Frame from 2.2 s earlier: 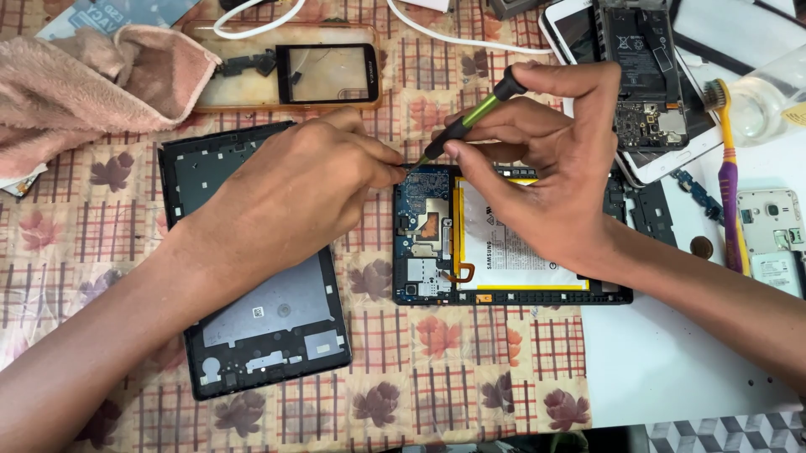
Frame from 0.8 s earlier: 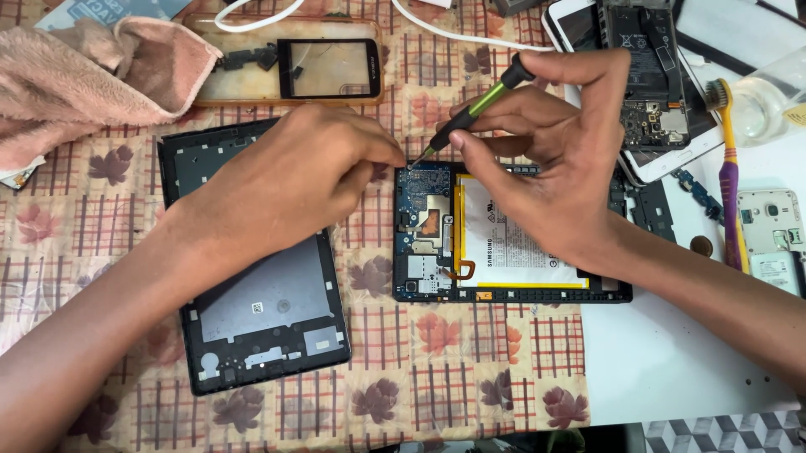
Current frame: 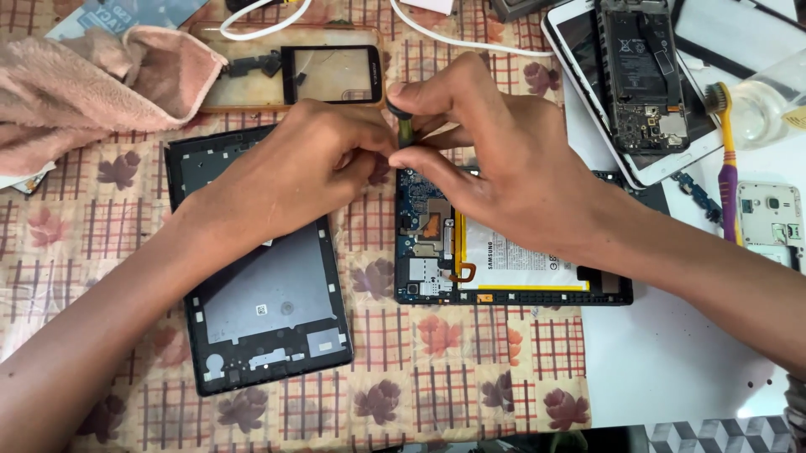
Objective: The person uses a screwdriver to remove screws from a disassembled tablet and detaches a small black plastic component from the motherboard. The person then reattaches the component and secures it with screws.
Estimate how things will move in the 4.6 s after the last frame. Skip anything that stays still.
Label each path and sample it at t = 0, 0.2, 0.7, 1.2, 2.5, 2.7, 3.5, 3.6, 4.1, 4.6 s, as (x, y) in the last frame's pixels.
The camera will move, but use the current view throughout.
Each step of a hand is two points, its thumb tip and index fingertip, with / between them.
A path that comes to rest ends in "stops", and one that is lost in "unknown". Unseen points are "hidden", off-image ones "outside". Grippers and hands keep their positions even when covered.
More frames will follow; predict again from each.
green and black screwdriver: (404, 127) (417, 136) (463, 176) (436, 187) (427, 145) (421, 155) (465, 98) (497, 61) (526, 29) (527, 30)
left hand: (363, 159)/(390, 160) (385, 159)/(407, 159) (412, 185)/(437, 188) (388, 194)/(415, 199) (384, 178)/(404, 174) (382, 175)/(402, 173) (355, 147)/(381, 157) (356, 146)/(382, 160) (357, 152)/(394, 155) (356, 156)/(396, 161)
right hand: (406, 156)/(423, 101) (432, 165)/(444, 112) (455, 196)/(483, 154) (423, 195)/(452, 142) (428, 165)/(453, 117) (430, 171)/(448, 128) (457, 109)/(504, 55) (486, 76)/(552, 21) (512, 46)/outside (517, 42)/outside

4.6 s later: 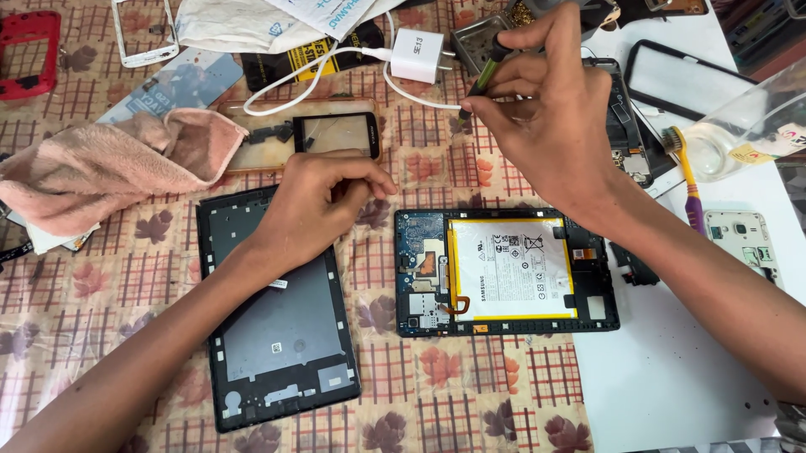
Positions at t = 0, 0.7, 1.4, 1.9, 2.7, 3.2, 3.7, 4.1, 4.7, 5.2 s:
green and black screwdriver: (481, 81) (458, 125) (448, 154) (448, 147) (460, 151) (463, 147) (464, 148) (461, 148) (462, 147) (470, 144)
left hand: (355, 187)/(389, 189) (353, 188)/(390, 188) (354, 186)/(387, 190) (355, 186)/(389, 187) (355, 191)/(392, 195) (382, 223)/(420, 227) (389, 230)/(426, 233) (389, 237)/(427, 235) (392, 235)/(433, 233) (391, 245)/(427, 239)
right hand: (476, 90)/(523, 46) (454, 148)/(487, 70) (447, 178)/(466, 105) (448, 172)/(466, 99) (452, 178)/(480, 103) (456, 175)/(487, 95) (460, 175)/(487, 98) (457, 173)/(485, 85) (460, 173)/(485, 88) (464, 169)/(492, 85)

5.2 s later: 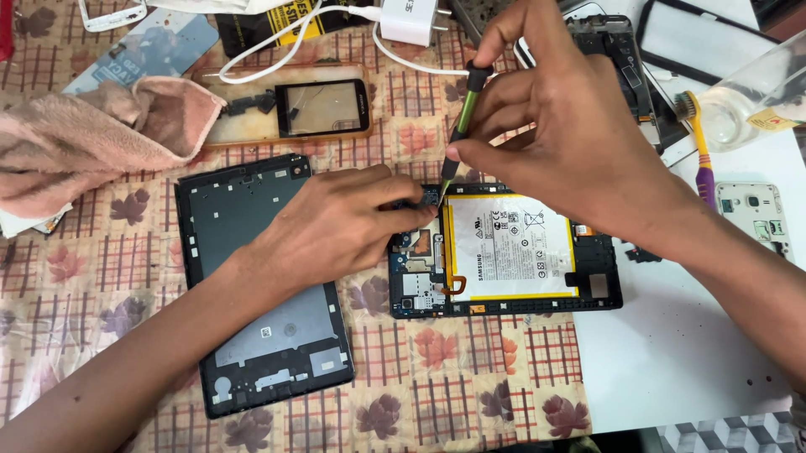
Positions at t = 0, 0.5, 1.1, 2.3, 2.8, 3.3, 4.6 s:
green and black screwdriver: (465, 116) (456, 119) (446, 132) (453, 167) (446, 180) stops
left hand: (387, 221)/(423, 215) (388, 228)/(422, 215) (391, 228)/(422, 215) (393, 215)/(412, 211) stops
right hand: (459, 142)/(487, 52) (453, 149)/(479, 62) (449, 167)/(480, 95) (441, 197)/(476, 131) (451, 202)/(482, 145) (443, 213)/(468, 160) (442, 211)/(478, 148)

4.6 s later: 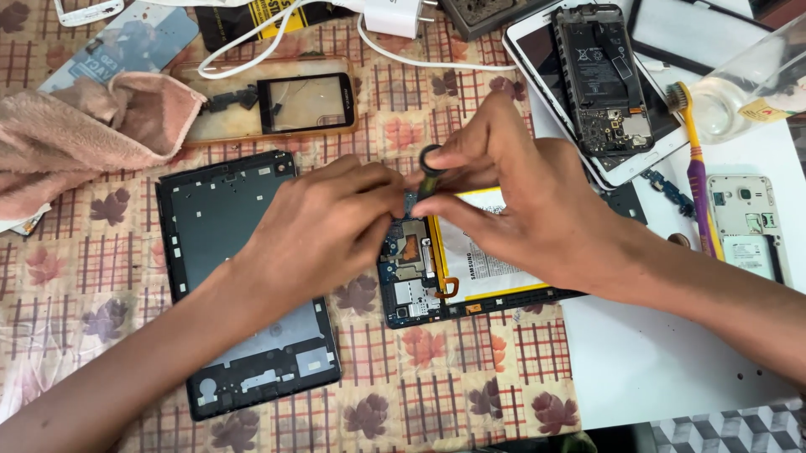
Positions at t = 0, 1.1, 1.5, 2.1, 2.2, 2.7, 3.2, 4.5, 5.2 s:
green and black screwdriver: (428, 181) (430, 161) (430, 169) (652, 76) (706, 106) (661, 226) (690, 209) (650, 299) (657, 295)
small blue circuit board: (669, 190) (669, 190) (669, 190) (669, 190) (669, 190) (669, 190) (652, 192) (582, 235) (576, 235)
black plastic speaker cover: (625, 204) (625, 204) (625, 204) (625, 204) (625, 204) (628, 228) (638, 267) stops
left hand: (384, 217)/(393, 207) (412, 337)/(394, 195) (400, 335)/(394, 214) (412, 336)/(406, 198) (406, 337)/(402, 195) (399, 332)/(400, 193) (401, 334)/(397, 200) (397, 334)/(391, 200) (396, 334)/(390, 202)
right hand: (428, 208)/(464, 143) (423, 199)/(456, 138) (425, 209)/(454, 152) (640, 124)/(704, 23) (675, 132)/(671, 128) (625, 252)/(662, 237) (659, 206)/(671, 184) (613, 274)/(605, 260) (623, 258)/(616, 236)

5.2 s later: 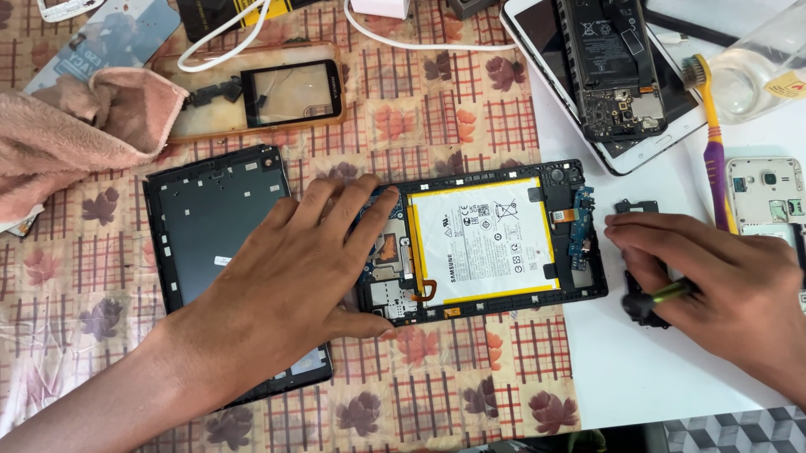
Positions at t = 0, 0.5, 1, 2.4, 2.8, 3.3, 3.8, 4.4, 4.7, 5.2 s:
green and black screwdriver: (667, 293) (662, 238) (735, 227) (655, 288) (658, 276) (657, 291) (646, 300) (650, 282) (653, 258) (736, 292)
small blue circuit board: (581, 228) (577, 214) (598, 245) (586, 221) (585, 229) (590, 226) (585, 231) (588, 233) (589, 231) (617, 220)
right hand: (631, 253)/(624, 230) (591, 260)/(596, 174) (634, 229)/(648, 190) (609, 274)/(616, 222) (644, 269)/(600, 237) (614, 278)/(618, 237) (622, 290)/(614, 257) (610, 287)/(608, 229) (594, 273)/(607, 182) (652, 263)/(655, 231)

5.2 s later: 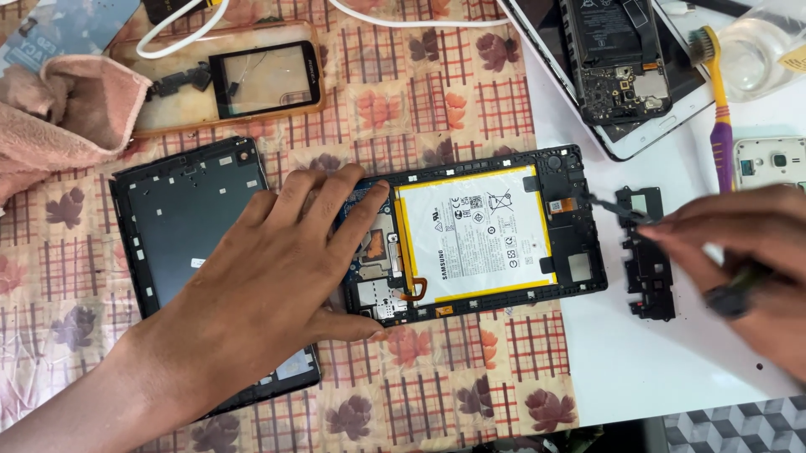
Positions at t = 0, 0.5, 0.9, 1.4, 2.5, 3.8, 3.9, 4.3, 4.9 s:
green and black screwdriver: (743, 284) (633, 316) (620, 321) (614, 320) (666, 279) (647, 225) (646, 217) (656, 232) (633, 249)
opened tablet with white battery: (474, 233) (473, 232) (473, 233) (471, 232) (473, 231) (455, 244) stops
small blue circuit board: (617, 209) (591, 210) (580, 213) (582, 211) (602, 203) (603, 233) (604, 234) (607, 245) (601, 253)
left hand: (382, 337)/(370, 186) (383, 336)/(369, 187) (381, 335)/(368, 185) (380, 335)/(368, 185) (382, 335)/(369, 184) (356, 338)/(353, 195) stops
right hand: (655, 253)/(657, 221) (615, 305)/(595, 260) (607, 306)/(586, 260) (613, 304)/(586, 256) (637, 252)/(619, 209) (607, 295)/(592, 177) (601, 296)/(586, 177) (631, 299)/(588, 190) (606, 301)/(601, 209)

